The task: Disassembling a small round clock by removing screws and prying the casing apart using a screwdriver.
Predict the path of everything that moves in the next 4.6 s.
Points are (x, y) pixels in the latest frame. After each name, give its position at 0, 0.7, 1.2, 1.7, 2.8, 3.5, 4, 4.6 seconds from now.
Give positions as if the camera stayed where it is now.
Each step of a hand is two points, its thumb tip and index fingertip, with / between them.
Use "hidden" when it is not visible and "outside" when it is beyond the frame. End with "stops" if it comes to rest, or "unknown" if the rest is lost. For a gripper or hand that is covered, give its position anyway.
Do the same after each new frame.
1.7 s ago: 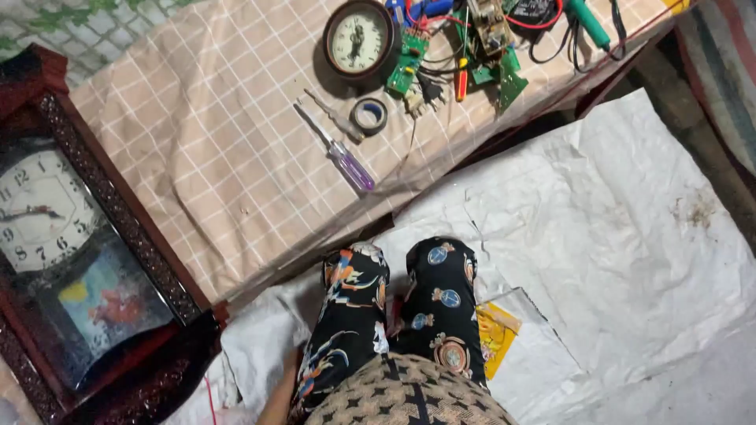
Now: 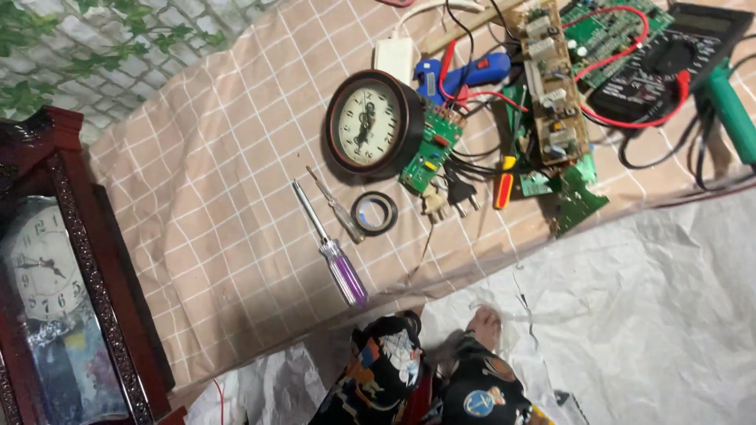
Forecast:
roll of black tape: (374, 213) (374, 213) (374, 213) (374, 213) (383, 230) (499, 239) (496, 233) outside

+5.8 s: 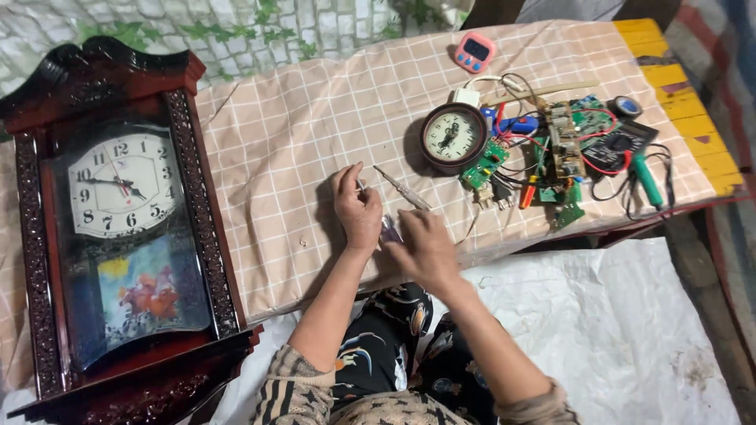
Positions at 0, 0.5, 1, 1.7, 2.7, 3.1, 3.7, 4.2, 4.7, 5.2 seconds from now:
small round black clock: (452, 137) (452, 137) (470, 132) (365, 192) (377, 201) (378, 203) (380, 200) (380, 199) (380, 201) (398, 217)
purple-handled screwdriver: (385, 227) (459, 250) (519, 268) (469, 201) (439, 245) (441, 246) (431, 244) (453, 203) (443, 190) (448, 190)
square green circuit board: (484, 165) (484, 165) (484, 165) (482, 161) (497, 140) stops
left hand: (368, 194)/(362, 163) (459, 177)/(418, 116) (493, 161)/(471, 98) (328, 180)/(353, 168) (343, 186)/(373, 158) (345, 194)/(377, 158) (348, 191)/(376, 157) (346, 179)/(377, 156) (352, 189)/(370, 160) (391, 199)/(396, 188)
right hand: (389, 244)/(401, 213) (458, 267)/(465, 245) (514, 279)/(524, 258) (474, 219)/(470, 195) (444, 260)/(440, 238) (446, 257)/(440, 242) (434, 255)/(434, 240) (459, 223)/(458, 194) (453, 215)/(452, 185) (405, 256)/(411, 234)

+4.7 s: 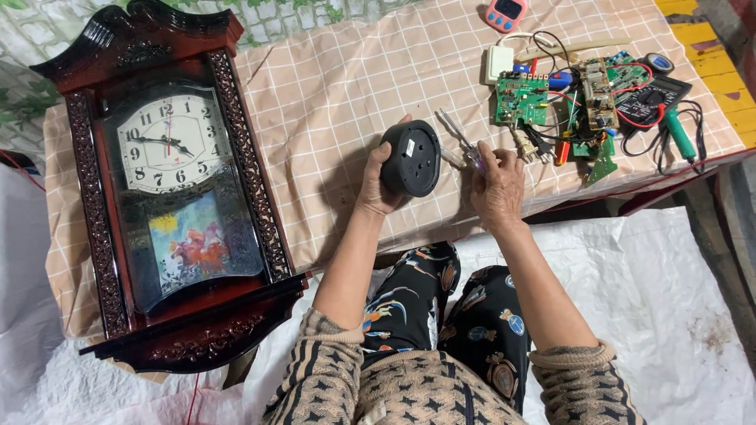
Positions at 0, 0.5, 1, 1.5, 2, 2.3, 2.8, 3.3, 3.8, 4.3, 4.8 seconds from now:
small round black clock: (411, 158) (431, 173) (439, 169) (433, 158) (410, 152) (400, 148) (414, 148) stops
thin clear tester screwdriver: (449, 159) (449, 159) (449, 159) (449, 159) (449, 159) (446, 158) (469, 162) (469, 172) stops
left hand: (388, 142)/(403, 116) (427, 150)/(427, 144) (408, 139)/(427, 138) (418, 155)/(415, 124) (396, 154)/(393, 122) (380, 156)/(380, 133) (411, 152)/(399, 119) (420, 152)/(406, 119) stops
right hand: (478, 176)/(479, 145) (439, 206)/(445, 184) (435, 210)/(479, 164) (444, 196)/(479, 156) (469, 183)/(474, 164) (451, 168)/(456, 160) (500, 180)/(488, 166) (485, 184)/(476, 169) stops

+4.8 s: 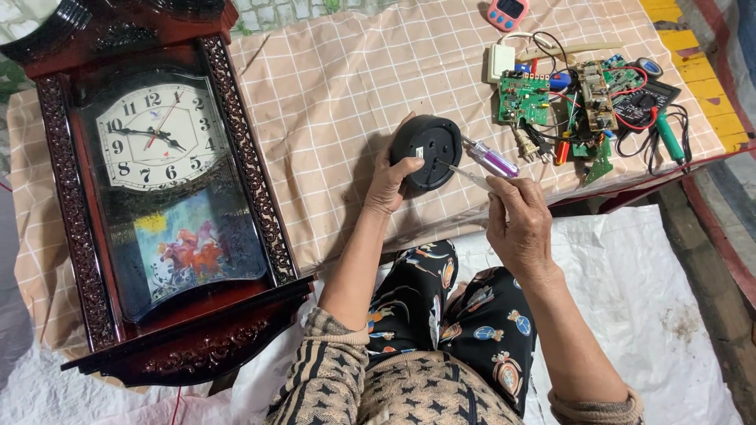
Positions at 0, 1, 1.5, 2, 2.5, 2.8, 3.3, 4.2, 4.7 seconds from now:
small round black clock: (426, 152) (429, 151) (430, 149) (430, 151) (429, 152) (428, 150) (427, 149) (421, 149) (412, 168)
thin clear tester screwdriver: (478, 181) (478, 184) (468, 178) (484, 175) (479, 163) (473, 164) (460, 162) (405, 163) (487, 146)
left hand: (430, 161)/(414, 116) (434, 165)/(417, 117) (436, 161)/(419, 119) (435, 158)/(419, 124) (422, 155)/(410, 123) (420, 152)/(410, 124) (409, 150)/(410, 128) (399, 151)/(399, 126) (390, 141)/(399, 145)
right hand: (493, 190)/(485, 176) (482, 192)/(476, 184) (474, 185)/(464, 182) (482, 181)/(481, 168) (487, 168)/(485, 161) (480, 168)/(476, 159) (471, 167)/(467, 159) (407, 178)/(423, 169) (486, 157)/(493, 151)

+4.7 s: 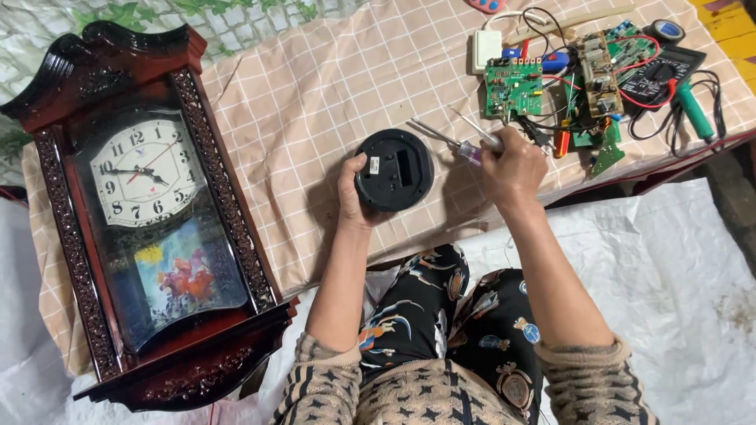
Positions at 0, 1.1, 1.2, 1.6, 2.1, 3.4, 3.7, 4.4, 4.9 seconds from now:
small round black clock: (393, 171) (407, 197) (410, 196) (409, 193) (415, 181) (414, 172) (416, 168) (422, 176) (432, 175)
thin clear tester screwdriver: (484, 135) (454, 212) (452, 209) (455, 205) (458, 197) (445, 212) (439, 211) (464, 186) (451, 172)
left hand: (365, 147)/(379, 149) (392, 161)/(401, 155) (394, 160)/(404, 153) (391, 164)/(402, 155) (389, 153)/(404, 137) (398, 178)/(385, 136) (404, 176)/(385, 137) (409, 168)/(395, 141) (448, 194)/(420, 125)
right hand: (485, 146)/(492, 140) (476, 216)/(457, 208) (475, 218)/(456, 208) (476, 208)/(465, 208) (473, 206)/(467, 200) (455, 224)/(449, 211) (447, 218)/(437, 210) (447, 198)/(460, 184) (444, 189)/(442, 186)

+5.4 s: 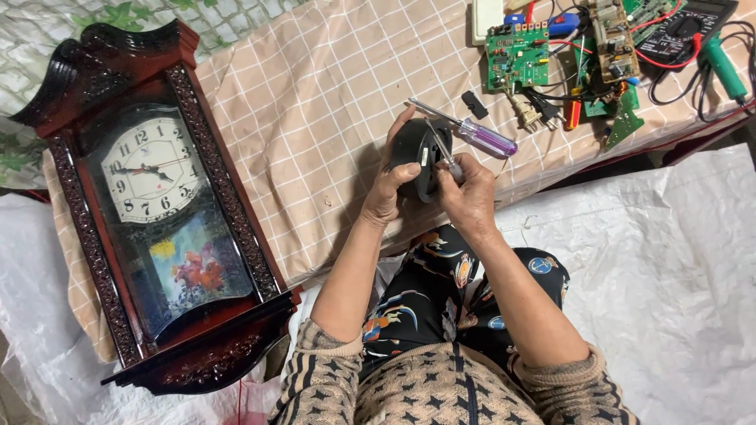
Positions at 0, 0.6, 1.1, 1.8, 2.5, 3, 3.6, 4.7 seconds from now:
small round black clock: (421, 159) (417, 158) (418, 155) (435, 154) (448, 153) (458, 158) (455, 161) (452, 167)
thin clear tester screwdriver: (445, 153) (442, 155) (445, 149) (463, 147) (472, 147) hidden hidden hidden
left hand: (419, 166)/(409, 106) (408, 151)/(409, 104) (409, 147)/(409, 100) (428, 140)/(435, 103) (466, 144)/(439, 93) (479, 209)/(434, 108) (470, 214)/(425, 113) (466, 215)/(428, 118)
right hand: (440, 173)/(437, 169) (433, 172)/(434, 165) (436, 168)/(434, 161) (445, 167)/(445, 166) (451, 159)/(453, 165) (462, 167)/(462, 159) (488, 190)/(486, 186) (449, 167)/(444, 170)

